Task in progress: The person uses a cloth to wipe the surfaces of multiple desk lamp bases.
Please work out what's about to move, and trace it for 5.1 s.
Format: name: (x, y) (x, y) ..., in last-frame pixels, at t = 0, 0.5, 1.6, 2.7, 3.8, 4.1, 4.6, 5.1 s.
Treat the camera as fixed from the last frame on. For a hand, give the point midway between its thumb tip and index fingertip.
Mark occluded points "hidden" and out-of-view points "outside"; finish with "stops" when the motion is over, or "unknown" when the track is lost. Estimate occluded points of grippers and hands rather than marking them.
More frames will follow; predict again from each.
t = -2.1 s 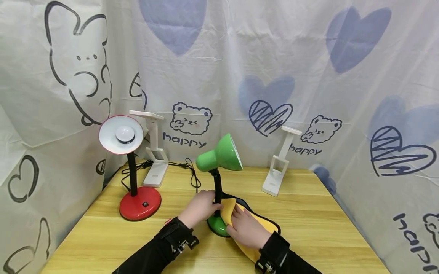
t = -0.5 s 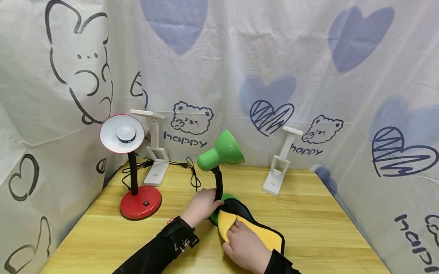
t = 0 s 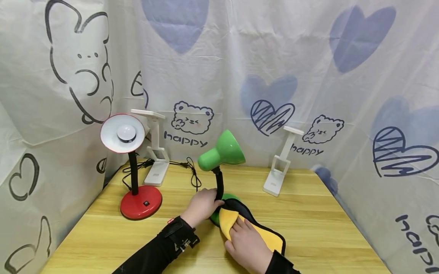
yellow cloth with black trim: (259, 232) (255, 211) (262, 211) (258, 227) (249, 195) (243, 207) (250, 214) (262, 237)
right hand: (225, 235) (222, 203) (233, 208) (228, 229) (216, 193) (216, 196) (228, 196) (242, 210)

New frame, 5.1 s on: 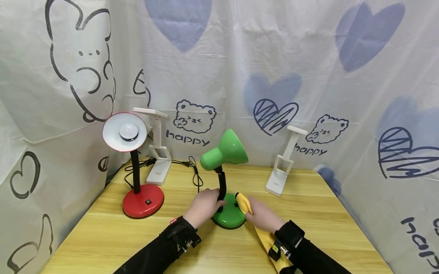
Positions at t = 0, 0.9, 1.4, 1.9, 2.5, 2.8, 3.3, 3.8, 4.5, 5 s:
yellow cloth with black trim: (264, 237) (254, 221) (248, 189) (249, 188) (259, 219) (269, 232) (260, 225) (253, 192) (247, 187) (253, 209)
right hand: (244, 210) (236, 194) (216, 192) (216, 193) (237, 194) (243, 212) (240, 197) (216, 192) (213, 192) (228, 193)

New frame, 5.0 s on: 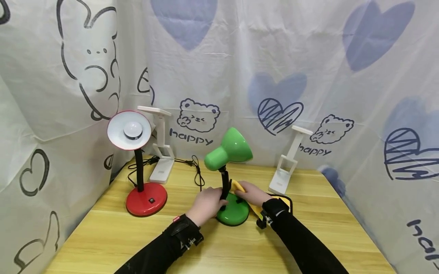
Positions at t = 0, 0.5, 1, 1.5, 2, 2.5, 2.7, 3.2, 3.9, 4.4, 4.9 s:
yellow cloth with black trim: (257, 209) (272, 233) (276, 226) (270, 220) (271, 239) (275, 237) (270, 242) (265, 223) (282, 224) (277, 234) (278, 222)
right hand: (231, 192) (245, 210) (229, 227) (222, 230) (243, 230) (248, 225) (241, 230) (218, 227) (237, 229) (246, 220) (232, 226)

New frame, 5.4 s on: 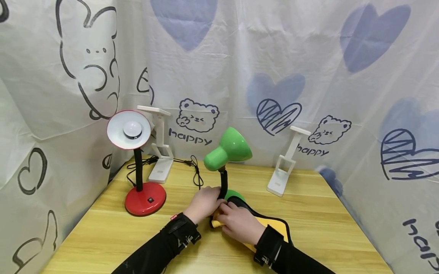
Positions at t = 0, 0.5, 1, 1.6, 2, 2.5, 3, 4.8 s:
yellow cloth with black trim: (264, 223) (277, 224) (273, 230) (255, 215) (259, 200) (266, 205) (272, 209) hidden
left hand: (221, 200) (221, 201) (222, 202) (223, 200) (223, 199) (222, 201) (221, 202) (217, 214)
right hand: (219, 224) (234, 223) (247, 210) (230, 187) (218, 188) (233, 196) (239, 215) unknown

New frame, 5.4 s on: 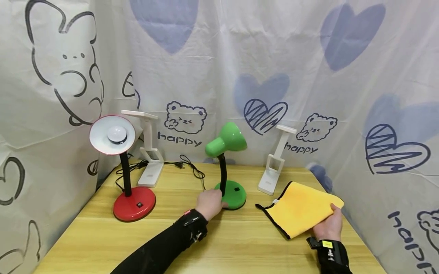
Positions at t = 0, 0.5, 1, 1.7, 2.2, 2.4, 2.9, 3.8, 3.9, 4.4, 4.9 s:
green desk lamp: (223, 166) (238, 152) (240, 149) stops
red desk lamp: (126, 168) (126, 168) (126, 168) (126, 168) (126, 168) (126, 168) (126, 169) (130, 169) (134, 170) (163, 172) (188, 173)
white folding desk lamp: (148, 145) (148, 145) (148, 145) (148, 145) (148, 145) (148, 145) (148, 145) (148, 145) (148, 145) (148, 145) (157, 146)
left hand: (222, 204) (235, 186) (235, 178) (185, 188) (135, 197) (124, 195) (126, 190) (130, 191) (135, 191) (161, 192) (186, 195)

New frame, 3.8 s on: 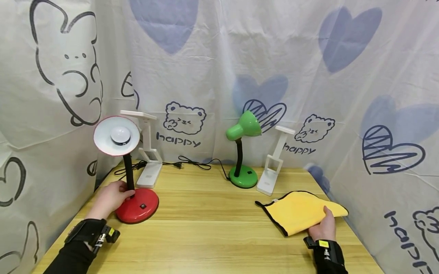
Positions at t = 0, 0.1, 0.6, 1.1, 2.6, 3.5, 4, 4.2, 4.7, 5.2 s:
yellow cloth with black trim: (301, 211) (301, 211) (301, 210) (301, 210) (252, 201) (237, 197) (240, 207) (239, 211) (236, 218) (235, 203)
red desk lamp: (129, 170) (133, 170) (162, 172) (187, 173) (211, 176) (209, 176) (209, 176) (210, 176) (210, 176) (207, 173)
white folding desk lamp: (147, 145) (147, 145) (147, 145) (156, 147) (164, 149) stops
left hand: (129, 192) (133, 192) (160, 193) (186, 196) (209, 198) (209, 196) (208, 198) (208, 198) (207, 197) (206, 193)
right hand: (323, 205) (324, 205) (323, 204) (323, 204) (249, 188) (208, 197) (212, 211) (212, 219) (211, 227) (214, 208)

